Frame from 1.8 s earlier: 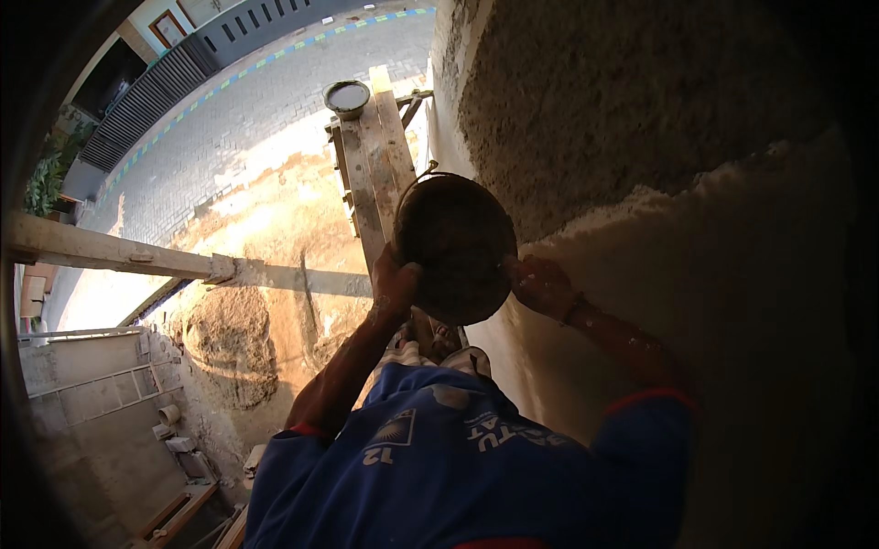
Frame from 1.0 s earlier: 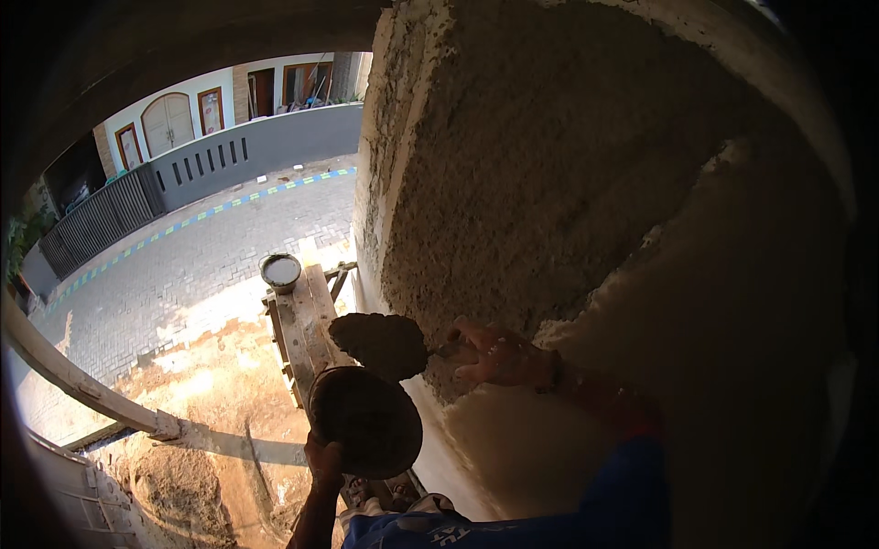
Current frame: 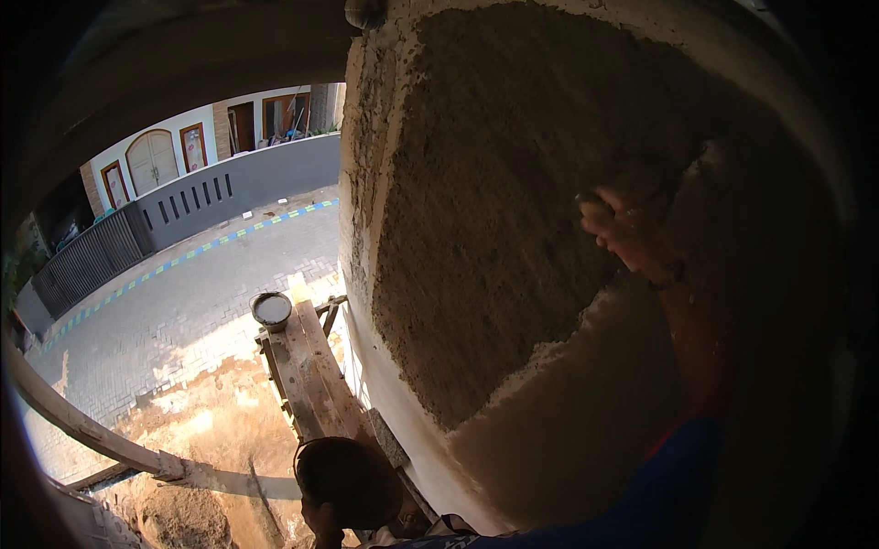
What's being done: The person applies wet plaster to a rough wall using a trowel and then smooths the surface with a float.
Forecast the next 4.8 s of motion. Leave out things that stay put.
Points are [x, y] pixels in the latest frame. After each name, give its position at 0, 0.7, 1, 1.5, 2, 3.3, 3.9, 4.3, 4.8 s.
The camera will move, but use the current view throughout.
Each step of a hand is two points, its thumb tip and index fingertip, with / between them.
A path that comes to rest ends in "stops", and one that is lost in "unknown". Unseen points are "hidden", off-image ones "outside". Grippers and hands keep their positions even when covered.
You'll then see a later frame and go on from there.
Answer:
black plaster bucket: [349, 482] [410, 437] [402, 444] [388, 445] [377, 472] [374, 485] [354, 495] [356, 497] [389, 462]
pointed trowel with wooden handle: [566, 185] [425, 451] [426, 458] [422, 283] [672, 93] [693, 71] [418, 122] [589, 190] [417, 440]
left hand: [327, 503]/[315, 484] [380, 458]/[369, 435] [373, 468]/[360, 442] [362, 467]/[353, 444] [350, 491]/[340, 471] [348, 506]/[337, 486] [332, 517]/[319, 494] [333, 521]/[323, 501] [357, 486]/[347, 463]
right hand: [586, 217]/[587, 201] [457, 459]/[446, 453] [468, 466]/[455, 457] [507, 318]/[497, 277] [687, 102]/[687, 109] [713, 93]/[715, 77] [534, 175]/[498, 143] [603, 218]/[613, 195] [461, 455]/[456, 438]

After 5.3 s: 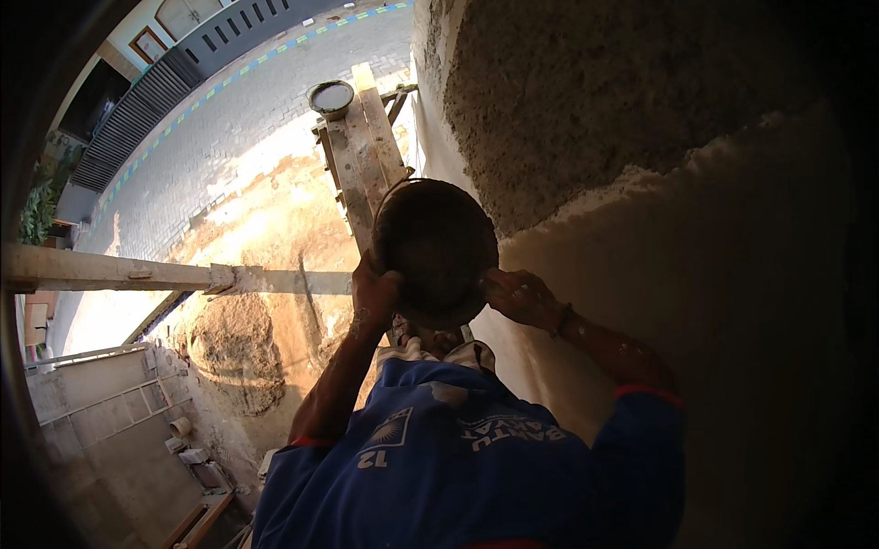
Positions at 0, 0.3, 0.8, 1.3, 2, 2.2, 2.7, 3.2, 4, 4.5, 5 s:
black plaster bucket: [435, 253] [424, 261] [421, 266] [438, 265] [474, 248] [476, 249] [459, 253] [425, 273] [405, 281] stops
pointed trowel with wooden handle: [456, 279] [456, 239] [655, 64] [613, 178] [481, 283] [500, 276] [635, 200] hidden [702, 131] [742, 129] [711, 111]
left hand: [394, 277]/[387, 250] [385, 284]/[380, 255] [383, 281]/[379, 252] [398, 286]/[398, 254] [428, 264]/[426, 231] [430, 265]/[428, 232] [418, 267]/[419, 237] [390, 287]/[388, 261] [372, 296]/[367, 269] stops
right hand: [490, 298]/[486, 287] [514, 278]/[507, 252] [732, 130]/[708, 112] [662, 239]/[663, 191] [512, 302]/[505, 286] [532, 301]/[524, 282] [730, 276]/[721, 224] unknown

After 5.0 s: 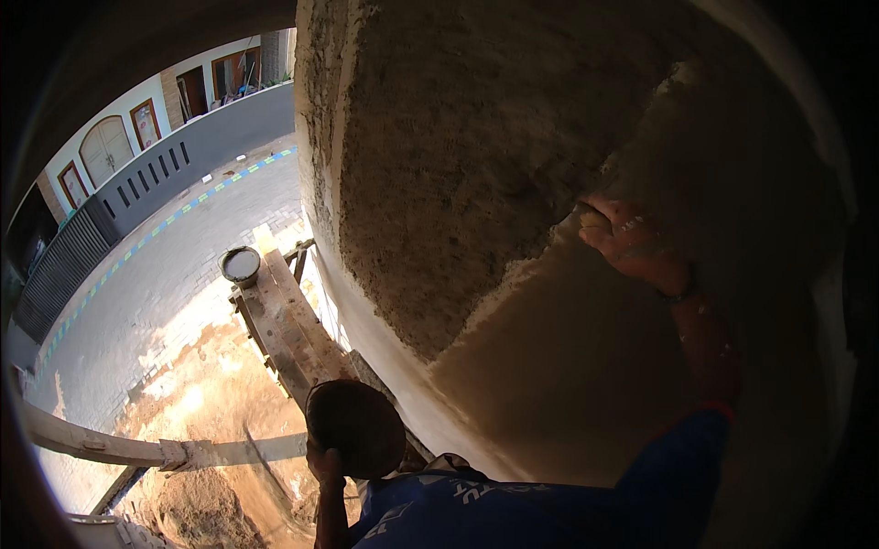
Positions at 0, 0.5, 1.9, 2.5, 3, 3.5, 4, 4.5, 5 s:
black plaster bucket: [356, 428] [343, 446] [372, 391] [357, 377] [324, 399] [342, 409] [394, 383] [435, 373] [423, 374]
pointed trowel with wooden handle: [549, 196] [337, 216] [393, 414] [378, 361] [335, 194] [498, 163] [479, 308] [451, 392] [435, 393]
left hand: [332, 452]/[320, 430] [325, 472]/[308, 450] [343, 417]/[327, 394] [330, 409]/[315, 384] [301, 431]/[283, 408] [318, 437]/[302, 416] [363, 410]/[351, 382] [400, 394]/[389, 361] [386, 399]/[376, 367]
right hand: [589, 230]/[590, 198] [480, 224]/[438, 194] [427, 418]/[418, 411] [432, 373]/[427, 358] [428, 210]/[418, 185] [531, 181]/[536, 161] [521, 333]/[514, 315] [480, 397]/[473, 385] [473, 416]/[468, 411]

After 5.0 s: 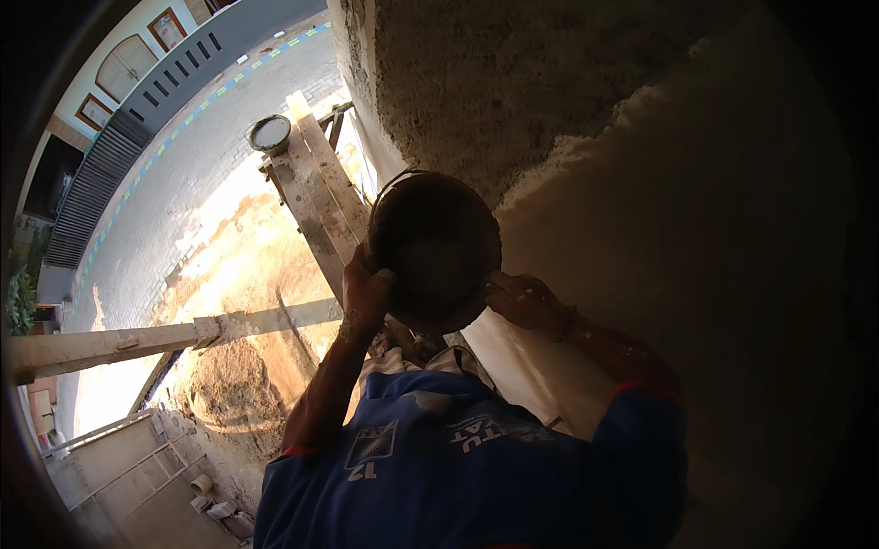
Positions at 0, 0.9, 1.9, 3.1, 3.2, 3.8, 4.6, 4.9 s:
black plaster bucket: [434, 251] [366, 278] [358, 299] [354, 311] [361, 309] [404, 259] [434, 257] [430, 237]
pointed trowel with wooden handle: [448, 274] [629, 92] [603, 82] [513, 63] [652, 10] [448, 219] [442, 274] [445, 245]
left hand: [386, 277]/[381, 238] [329, 307]/[322, 278] [327, 324]/[319, 300] [328, 341]/[316, 316] [333, 338]/[323, 312] [362, 287]/[355, 253] [384, 281]/[378, 247] [382, 259]/[376, 228]
right hand: [486, 309]/[482, 301] [660, 160]/[658, 137] [637, 128]/[643, 114] [560, 109]/[554, 103] [672, 59]/[674, 55] [507, 240]/[495, 222] [485, 305]/[482, 294] [493, 273]/[491, 256]

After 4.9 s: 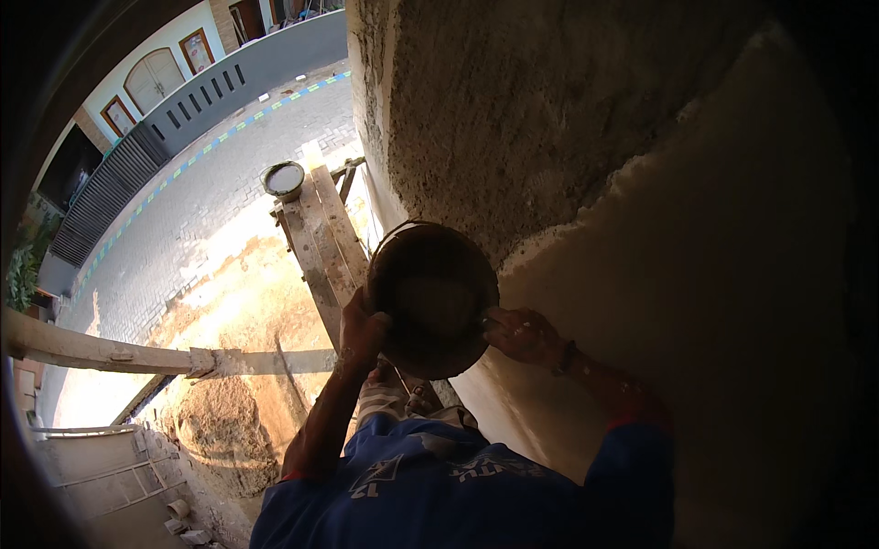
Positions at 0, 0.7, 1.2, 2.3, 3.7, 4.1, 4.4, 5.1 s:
black plaster bucket: [431, 299] [341, 273] [367, 257] [414, 229] [378, 241] [424, 225] [445, 241] [413, 223]
pointed trowel with wooden handle: [445, 307] [388, 121] [481, 169] [426, 253] [473, 193] [446, 231] [443, 282] [432, 213]
left hand: [384, 317]/[380, 288] [307, 294]/[301, 269] [331, 270]/[331, 244] [371, 233]/[374, 209] [338, 250]/[342, 223] [382, 227]/[391, 193] [405, 240]/[411, 207] [366, 234]/[368, 209]
right hand: [488, 335]/[488, 320] [456, 144]/[448, 141] [526, 197]/[523, 170] [452, 283]/[456, 268] [522, 203]/[515, 175] [475, 250]/[472, 237] [457, 304]/[453, 293] [474, 250]/[479, 239]

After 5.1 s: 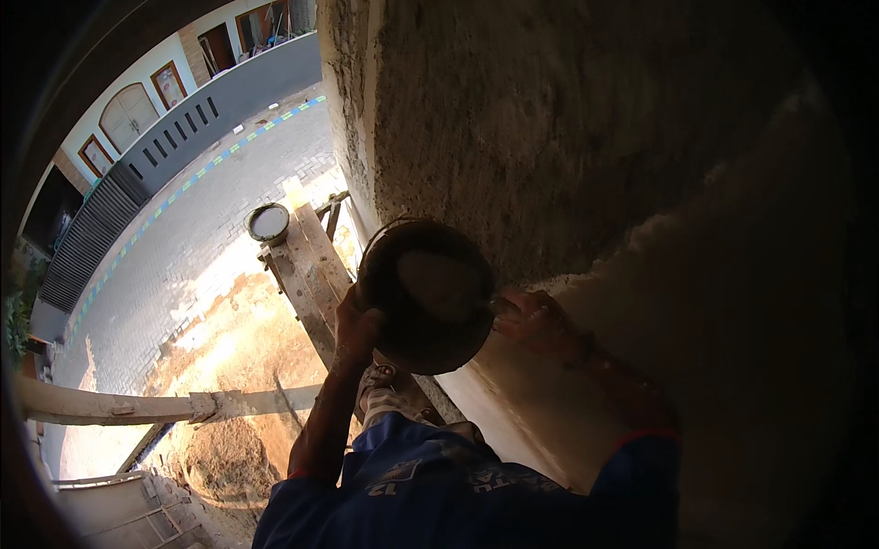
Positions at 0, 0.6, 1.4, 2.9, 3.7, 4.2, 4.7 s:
black plaster bucket: [426, 295] [326, 279] [403, 267] [406, 260] [309, 249] [346, 256] [382, 231]
pointed trowel with wooden handle: [448, 288] [248, 60] [448, 252] [420, 281] outside outside [407, 214]
left hand: [379, 313]/[375, 283] [294, 298]/[287, 273] [359, 275]/[366, 243] [362, 264]/[366, 232] [286, 260]/[281, 239] [299, 270]/[296, 248] [343, 245]/[345, 217]
right hand: [497, 325]/[499, 311] [354, 63]/[352, 42] [517, 256]/[492, 255] [452, 322]/[451, 313] outside outside [430, 246]/[438, 241]

